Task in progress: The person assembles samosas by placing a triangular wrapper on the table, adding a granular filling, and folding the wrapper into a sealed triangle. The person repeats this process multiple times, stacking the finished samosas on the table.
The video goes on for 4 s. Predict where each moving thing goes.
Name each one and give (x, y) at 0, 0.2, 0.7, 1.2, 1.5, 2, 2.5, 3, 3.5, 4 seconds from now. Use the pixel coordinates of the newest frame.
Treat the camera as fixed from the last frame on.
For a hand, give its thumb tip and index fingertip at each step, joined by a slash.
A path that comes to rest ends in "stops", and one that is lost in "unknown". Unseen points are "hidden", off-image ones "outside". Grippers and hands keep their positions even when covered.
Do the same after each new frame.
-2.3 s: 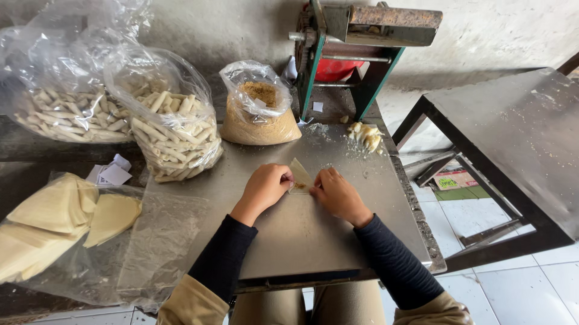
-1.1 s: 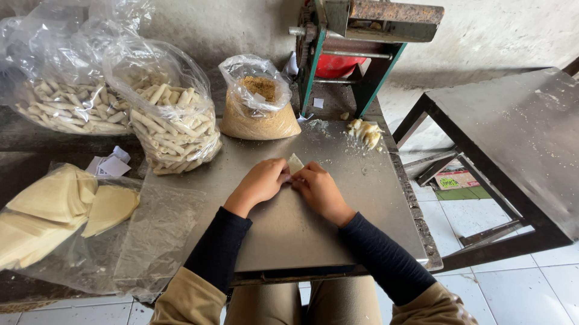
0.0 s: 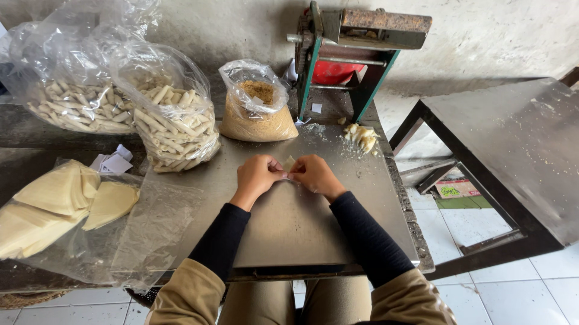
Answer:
left hand: (287, 175)/(278, 173) (286, 173)/(280, 170) (283, 166)/(278, 167) (283, 166)/(280, 167) (286, 175)/(283, 169) (285, 167)/(283, 168) (287, 170)/(280, 170) (278, 161)/(281, 158) (287, 147)/(281, 146) (185, 124)/(163, 110)
right hand: (289, 177)/(294, 175) (290, 175)/(293, 172) (291, 168)/(298, 166) (294, 167)/(299, 165) (293, 175)/(296, 169) (292, 166)/(293, 164) (292, 168)/(295, 162) (302, 168)/(289, 159) (319, 167)/(307, 140) (308, 160)/(307, 145)

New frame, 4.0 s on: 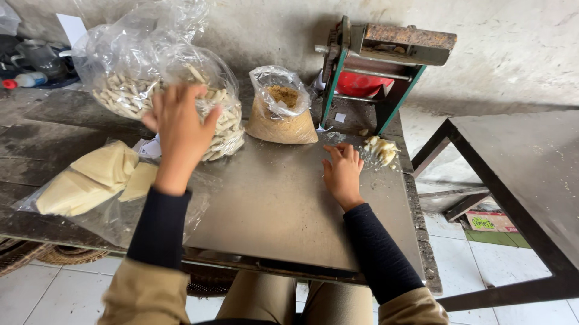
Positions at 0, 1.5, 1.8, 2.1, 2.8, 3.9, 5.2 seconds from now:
clear plastic bag of wrappers: (90, 181) (110, 172) (111, 175) (110, 178) stops
small stack of triangular wrappers: (138, 181) hidden hidden (179, 198) (307, 164) (333, 148) (311, 163)
left hand: (218, 113)/(201, 100) (91, 195)/(101, 199) (107, 196)/(114, 196) (134, 167)/(126, 145) (300, 153)/(295, 144) (311, 141)/(302, 136) (315, 168)/(318, 162)
right hand: (326, 162)/(326, 148) (144, 181)/(144, 174) (148, 182)/(148, 171) (185, 185)/(181, 182) (312, 145)/(311, 136) (340, 136)/(338, 133) (318, 163)/(318, 161)

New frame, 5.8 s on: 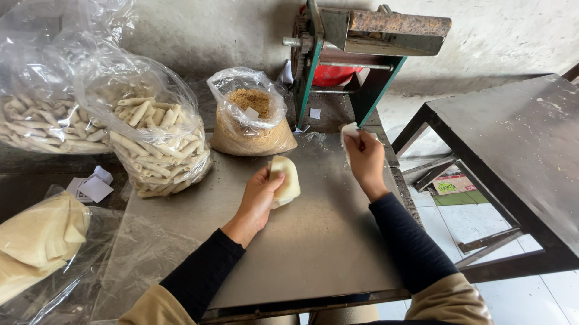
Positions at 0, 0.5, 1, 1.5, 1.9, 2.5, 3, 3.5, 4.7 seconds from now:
small stack of triangular wrappers: (284, 181) (281, 179) (284, 180) (289, 179) (292, 179) (279, 173) (277, 171) (277, 170) (283, 169)
thin triangular wrapper: (350, 138) (315, 151) (317, 156) (317, 156) (317, 156) (317, 156) hidden hidden hidden
thin triangular wrapper: hidden hidden hidden hidden hidden (339, 147) (314, 157) (314, 156) hidden
left hand: (283, 174)/(286, 171) (278, 171)/(282, 167) (265, 162)/(284, 166) (267, 160)/(293, 164) (293, 183)/(297, 168) (278, 170)/(278, 163) (275, 168)/(275, 160) (275, 167)/(276, 159) (276, 173)/(276, 153)
right hand: (346, 138)/(345, 138) (317, 164)/(312, 157) (304, 175)/(304, 158) (296, 193)/(292, 185) (301, 181)/(299, 178) (348, 141)/(346, 140) (318, 169)/(313, 165) (315, 173)/(312, 168) (325, 160)/(318, 155)

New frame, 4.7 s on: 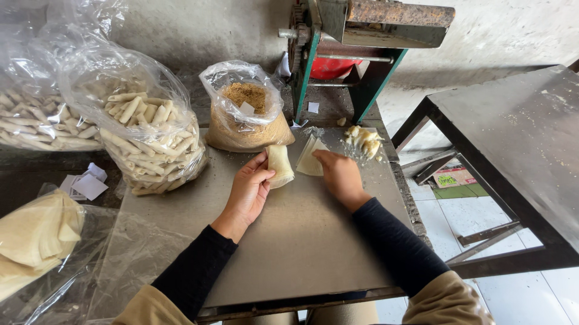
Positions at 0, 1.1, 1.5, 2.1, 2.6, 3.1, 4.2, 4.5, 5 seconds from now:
small stack of triangular wrappers: (280, 166) (290, 170) (288, 169) (290, 170) (282, 168) (280, 167) (290, 169) (284, 180) (281, 177)
thin triangular wrapper: hidden hidden hidden hidden (351, 140) (319, 156) (322, 161) stops
left hand: (272, 171)/(273, 150) (284, 179)/(286, 154) (288, 176)/(287, 155) (286, 178)/(285, 156) (276, 174)/(279, 153) (274, 173)/(275, 152) (288, 176)/(286, 158) (289, 176)/(286, 163) (273, 168)/(279, 160)
right hand: (323, 157)/(316, 151) (295, 182)/(294, 168) (293, 187)/(293, 171) (294, 188)/(294, 174) (358, 135)/(354, 132) (323, 174)/(310, 164) (291, 193)/(297, 176) (289, 195)/(288, 185) (361, 139)/(357, 135)

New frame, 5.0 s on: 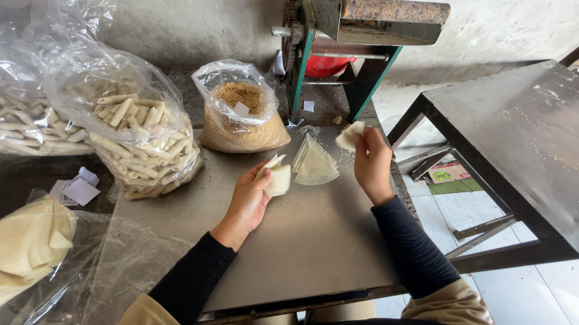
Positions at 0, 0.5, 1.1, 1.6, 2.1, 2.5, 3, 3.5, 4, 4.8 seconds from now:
small stack of triangular wrappers: (277, 177) (262, 168) (266, 165) (294, 174) (293, 174) (294, 174) (295, 173) (295, 172) (295, 171) (289, 178)
thin triangular wrapper: (351, 136) (312, 161) (317, 163) (320, 157) (320, 157) (320, 157) (320, 157) (320, 157) (320, 157) hidden
left hand: (269, 168)/(274, 160) (262, 167)/(261, 151) (261, 166)/(264, 151) (276, 171)/(292, 164) (283, 175)/(295, 160) (287, 179)/(297, 162) (287, 180)/(297, 163) (287, 182)/(294, 164) (287, 180)/(293, 160) (278, 173)/(289, 166)
right hand: (357, 138)/(353, 134) (323, 179)/(311, 166) (320, 188)/(310, 176) (293, 196)/(295, 180) (295, 191)/(294, 183) (293, 193)/(291, 184) (294, 193)/(292, 186) (294, 193)/(291, 184) (295, 190)/(293, 185) (330, 157)/(326, 154)

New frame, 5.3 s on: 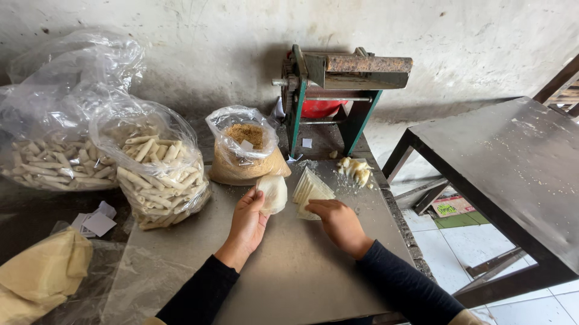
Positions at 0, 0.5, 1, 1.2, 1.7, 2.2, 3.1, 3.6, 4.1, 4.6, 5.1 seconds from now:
small stack of triangular wrappers: (272, 194) (278, 198) (293, 208) (293, 207) (277, 200) (278, 201) (315, 190) (322, 199) (319, 207) (320, 211) (324, 212)
thin triangular wrapper: hidden hidden hidden hidden (317, 207) (314, 206) (319, 220) (319, 220) hidden hidden hidden
left hand: (261, 192)/(270, 183) (268, 193)/(278, 185) (295, 214)/(300, 199) (294, 214)/(300, 207) (274, 199)/(278, 187) (276, 202)/(280, 188) (306, 196)/(307, 182) (317, 198)/(318, 184) (311, 211)/(303, 193) (310, 213)/(303, 196) (323, 212)/(304, 185)
right hand: (324, 214)/(309, 206) (308, 222)/(306, 208) (296, 229)/(299, 213) (299, 221)/(297, 214) (327, 201)/(319, 196) (320, 217)/(312, 212) (332, 191)/(328, 192) (324, 202)/(323, 193) (330, 208)/(334, 204) (332, 210)/(337, 204) (353, 173)/(338, 166)

